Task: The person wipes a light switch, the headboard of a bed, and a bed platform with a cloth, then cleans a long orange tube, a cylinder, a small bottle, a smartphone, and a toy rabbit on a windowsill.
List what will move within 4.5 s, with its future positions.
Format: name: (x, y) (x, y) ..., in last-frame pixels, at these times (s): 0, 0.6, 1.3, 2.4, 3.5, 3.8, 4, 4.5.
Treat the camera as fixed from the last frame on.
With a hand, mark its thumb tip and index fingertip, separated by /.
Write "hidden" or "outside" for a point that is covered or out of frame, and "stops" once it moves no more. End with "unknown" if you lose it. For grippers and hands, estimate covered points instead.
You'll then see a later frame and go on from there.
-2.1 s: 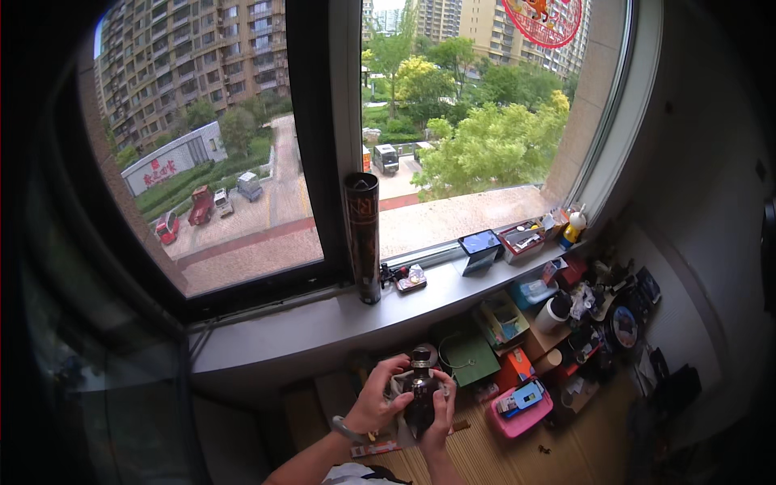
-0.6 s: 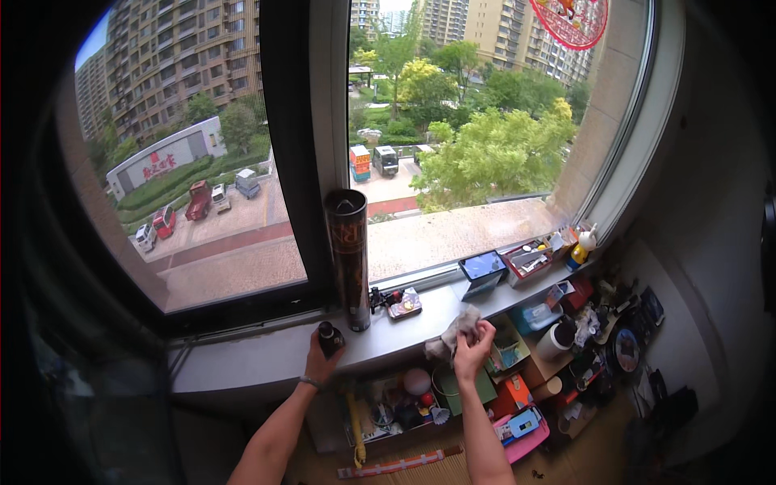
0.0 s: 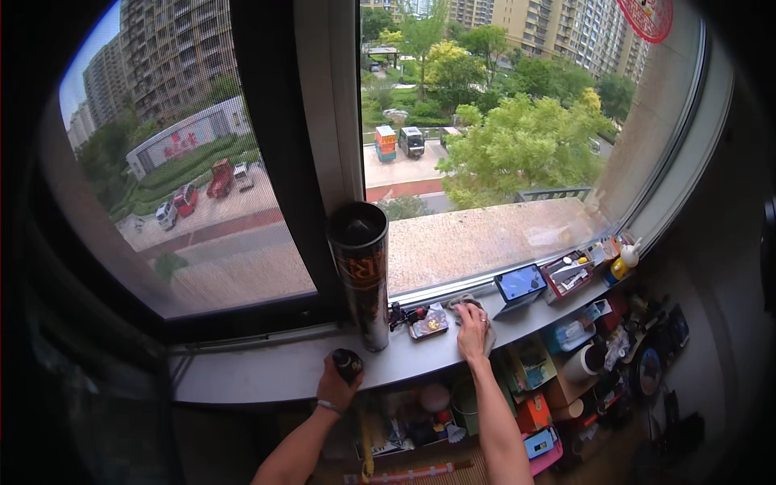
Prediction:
small dark bottle: (347, 365) (349, 364) (349, 364) (400, 433) (463, 307) stops
grey cleaning cloth: (467, 309) (467, 327) (491, 332) (390, 458) (449, 345) (436, 363) (421, 366) (481, 335)
left hand: (362, 375)/(335, 353) (362, 374)/(335, 352) (363, 373)/(336, 351) (401, 431)/(391, 404) (372, 383)/(395, 368) stops
right hand: (465, 319)/(460, 306) (469, 340)/(460, 334) (467, 332)/(463, 333) (393, 441)/(413, 416) (455, 316)/(467, 307) (445, 343)/(450, 350) (435, 338)/(435, 345) (505, 311)/(525, 300)

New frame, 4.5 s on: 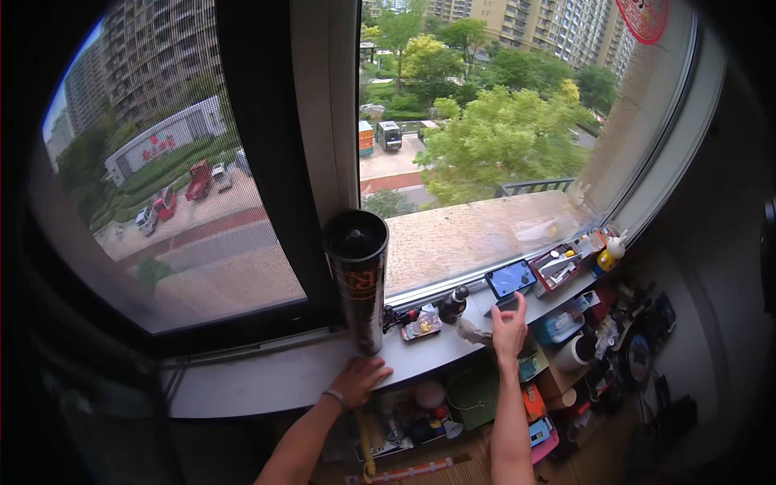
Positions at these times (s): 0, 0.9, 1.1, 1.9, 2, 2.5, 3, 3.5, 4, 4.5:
grey cleaning cloth: (474, 332) (485, 339) (480, 365) outside outside outside outside outside (354, 480) outside
blue smartphone: (510, 279) (518, 288) (513, 313) outside outside outside outside outside outside outside
left hand: (367, 388)/(389, 370) (369, 387)/(390, 370) (369, 386)/(390, 370) (367, 479)/(362, 468) (355, 480)/(351, 473) (325, 471)/(326, 461) (324, 470)/(354, 470) (298, 470)/(359, 477) outside (311, 481)/outside
right hand: (497, 308)/(517, 296) (506, 315)/(514, 310) (501, 346)/(508, 339) outside outside outside outside outside outside outside

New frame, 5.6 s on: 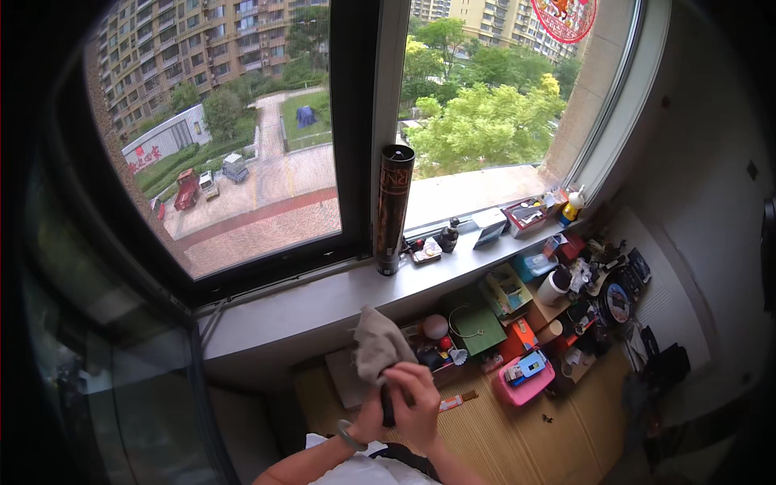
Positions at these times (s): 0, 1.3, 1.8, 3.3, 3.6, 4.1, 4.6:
grey cleaning cloth: (381, 346) (425, 404) (438, 408) (464, 374) (461, 324) (482, 263) (483, 288)
blue smartphone: (388, 404) (441, 357) (462, 346) (405, 287) (403, 284) stops
clear plastic box: (489, 227) (489, 227) (489, 227) (489, 227) (489, 227) (488, 229) (487, 257)
left hand: (374, 377)/(402, 372) (413, 338)/(425, 336) (452, 372)/(486, 351) (397, 303)/(395, 276) (392, 299)/(390, 277) (346, 292)/(338, 284) (346, 290)/(341, 282)
right hand: (393, 384)/(390, 372) (445, 383)/(448, 400) (449, 385)/(444, 393) (470, 356)/(473, 348) (472, 292)/(482, 284) (472, 238)/(503, 211) (484, 270)/(507, 254)

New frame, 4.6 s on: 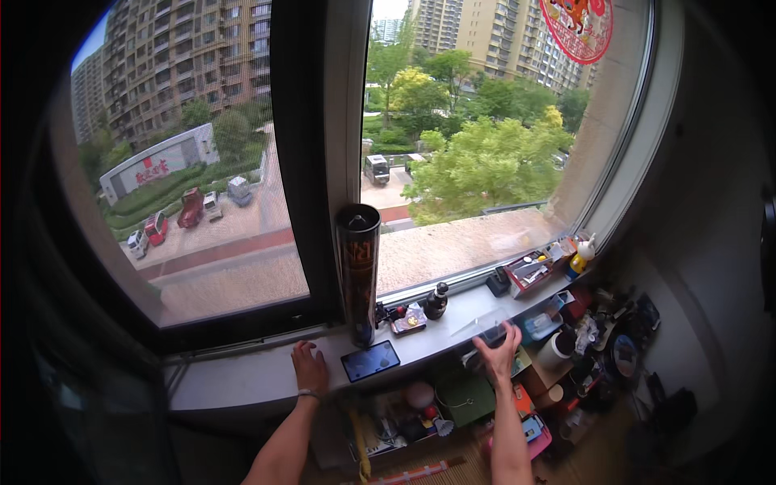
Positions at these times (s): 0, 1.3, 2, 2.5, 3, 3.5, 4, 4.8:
grey cleaning cloth: (474, 360) (426, 463) (412, 474) outside (423, 464) (434, 446) (469, 411) (482, 310)
clear plastic box: (481, 326) outside outside (366, 474) (381, 479) outside (317, 388) (304, 381)
left hand: (319, 355)/(313, 347) (367, 459)/(377, 462) (362, 454)/(376, 457) (354, 443)/(378, 449) (365, 442)/(387, 450) (386, 462)/(398, 458) (292, 365)/(297, 381) (293, 372)/(291, 377)
right hand: (477, 340)/(506, 321) outside/(384, 477) outside/(388, 483) outside (402, 474)/(423, 454) (434, 484)/(437, 457) (481, 406)/(493, 392) (460, 301)/(467, 288)

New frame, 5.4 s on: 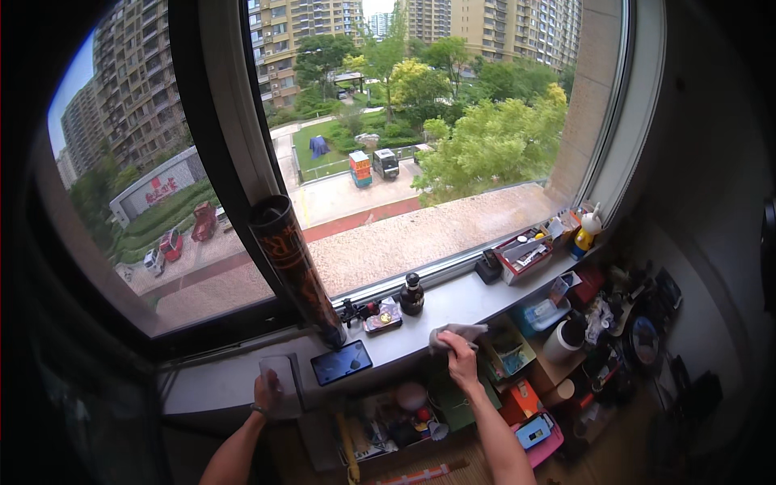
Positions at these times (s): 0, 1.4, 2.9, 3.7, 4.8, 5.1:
grey cleaning cloth: (453, 336) (440, 325) (453, 320) (468, 306) stops
clear plastic box: (280, 384) (283, 388) (298, 394) (294, 406) stops
left hand: (274, 375)/(274, 383) (276, 381)/(273, 382) (278, 378)/(286, 387) (279, 391)/(280, 395) stops
right hand: (451, 348)/(443, 336) (452, 327)/(447, 315) (449, 329)/(439, 318) (453, 300)/(457, 284) stops

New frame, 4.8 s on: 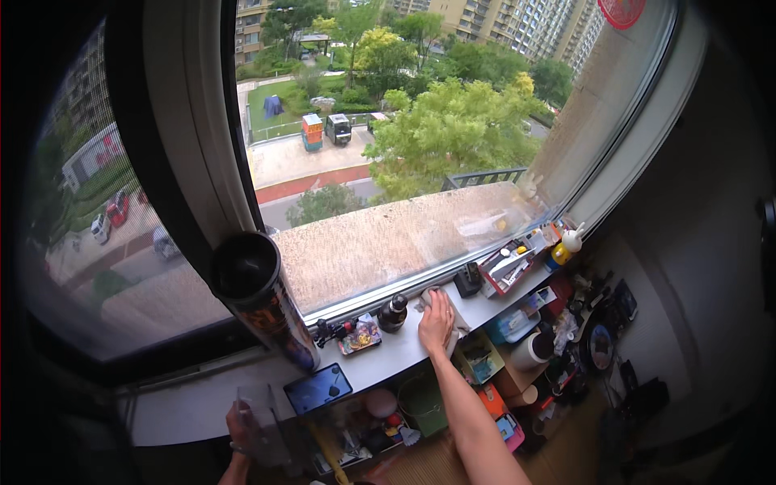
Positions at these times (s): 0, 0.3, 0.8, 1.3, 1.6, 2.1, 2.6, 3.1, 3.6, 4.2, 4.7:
grey cleaning cloth: (445, 316) (444, 314) (442, 314) (430, 318) (440, 315) (442, 314) (478, 318) (446, 351) (489, 414) (438, 352) (439, 341)
clear plastic box: (264, 424) (262, 423) (254, 430) (251, 429) (252, 430) (259, 427) (253, 433) (353, 450) (448, 366) (435, 301) (436, 290)
left hand: (248, 409)/(247, 412) (245, 410)/(245, 411) (229, 404)/(236, 417) (238, 409)/(238, 417) (238, 410)/(236, 418) (241, 408)/(242, 414) (231, 421)/(232, 426) (328, 436)/(340, 449) (418, 341)/(427, 357) (368, 426)/(370, 422) (318, 407)/(311, 398)
right hand: (428, 308)/(433, 291) (428, 307)/(434, 291) (425, 304)/(430, 287) (417, 327)/(411, 311) (423, 317)/(430, 297) (423, 315)/(429, 295) (471, 325)/(471, 310) (451, 352)/(441, 341) (476, 365)/(461, 345) (445, 300)/(455, 296) (449, 298)/(454, 298)

